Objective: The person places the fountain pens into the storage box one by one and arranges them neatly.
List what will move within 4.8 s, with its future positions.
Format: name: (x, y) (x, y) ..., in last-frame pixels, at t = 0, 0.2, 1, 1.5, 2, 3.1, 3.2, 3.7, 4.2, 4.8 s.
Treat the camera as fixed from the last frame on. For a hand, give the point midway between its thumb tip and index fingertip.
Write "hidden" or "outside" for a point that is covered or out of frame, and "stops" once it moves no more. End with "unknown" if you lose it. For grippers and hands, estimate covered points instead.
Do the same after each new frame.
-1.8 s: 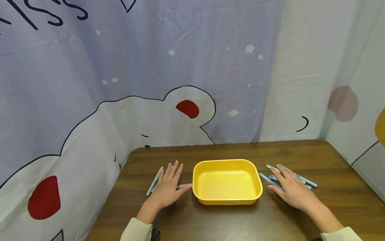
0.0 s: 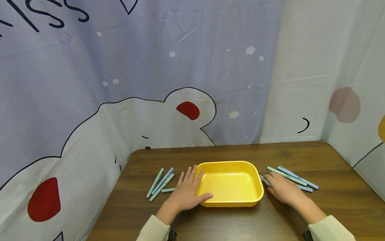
blue fountain pen: (277, 188) (277, 189) (282, 182) (275, 177) (266, 174) (246, 175) (245, 175) (236, 178) (229, 182) (222, 183)
right hand: (262, 182) (262, 183) (268, 169) (266, 163) (259, 159) (240, 160) (239, 160) (232, 163) (226, 168) (219, 170)

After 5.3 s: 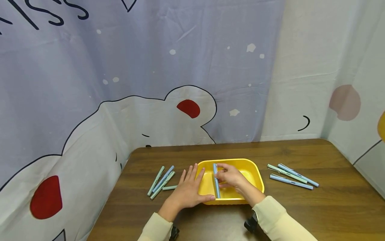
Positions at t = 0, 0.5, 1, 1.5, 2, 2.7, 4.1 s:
blue fountain pen: (217, 181) (211, 183) (207, 184) stops
right hand: (213, 169) (208, 171) (204, 174) (205, 176) (209, 176) (225, 165) (267, 171)

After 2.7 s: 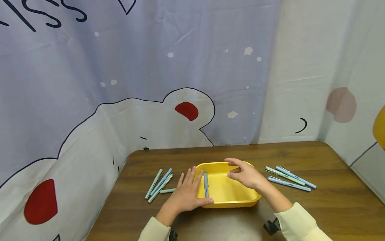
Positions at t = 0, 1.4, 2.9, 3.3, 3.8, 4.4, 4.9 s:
blue fountain pen: (289, 184) (289, 184) (289, 184) (289, 189) (286, 192) (278, 191) (273, 187)
right hand: (223, 167) (266, 174) (270, 180) (271, 183) (269, 183) (265, 176) (263, 170)

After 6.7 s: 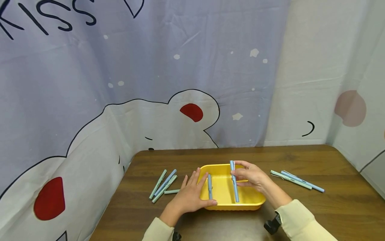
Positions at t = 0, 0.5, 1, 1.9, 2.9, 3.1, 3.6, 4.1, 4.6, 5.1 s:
blue fountain pen: (235, 181) (225, 185) (221, 186) (216, 188) stops
right hand: (229, 167) (221, 171) (216, 174) (212, 178) (214, 180) (215, 180) (220, 174) (236, 168) (255, 165) (265, 171)

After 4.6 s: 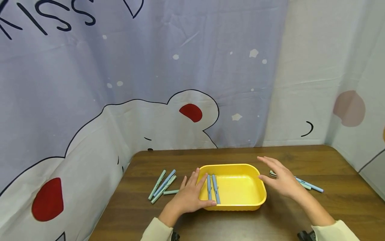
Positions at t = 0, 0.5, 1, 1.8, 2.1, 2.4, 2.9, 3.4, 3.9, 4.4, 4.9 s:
green fountain pen: (291, 180) (291, 180) (291, 180) (291, 180) (290, 184) (288, 188) (287, 190) (284, 188) (278, 182) (274, 179) (266, 177)
right hand: (254, 165) (264, 171) (268, 176) (270, 178) (274, 179) (272, 183) (274, 177) (274, 173) (271, 167) (268, 163) (261, 161)

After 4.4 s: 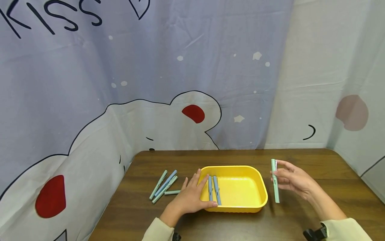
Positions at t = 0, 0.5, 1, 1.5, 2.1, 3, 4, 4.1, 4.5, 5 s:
green fountain pen: (276, 181) (267, 179) (258, 177) (251, 177) (243, 179) (237, 183) (228, 187) (228, 187) (226, 188) (223, 189)
right hand: (269, 165) (263, 163) (253, 162) (246, 162) (238, 165) (231, 169) (223, 175) (223, 175) (221, 176) (218, 178)

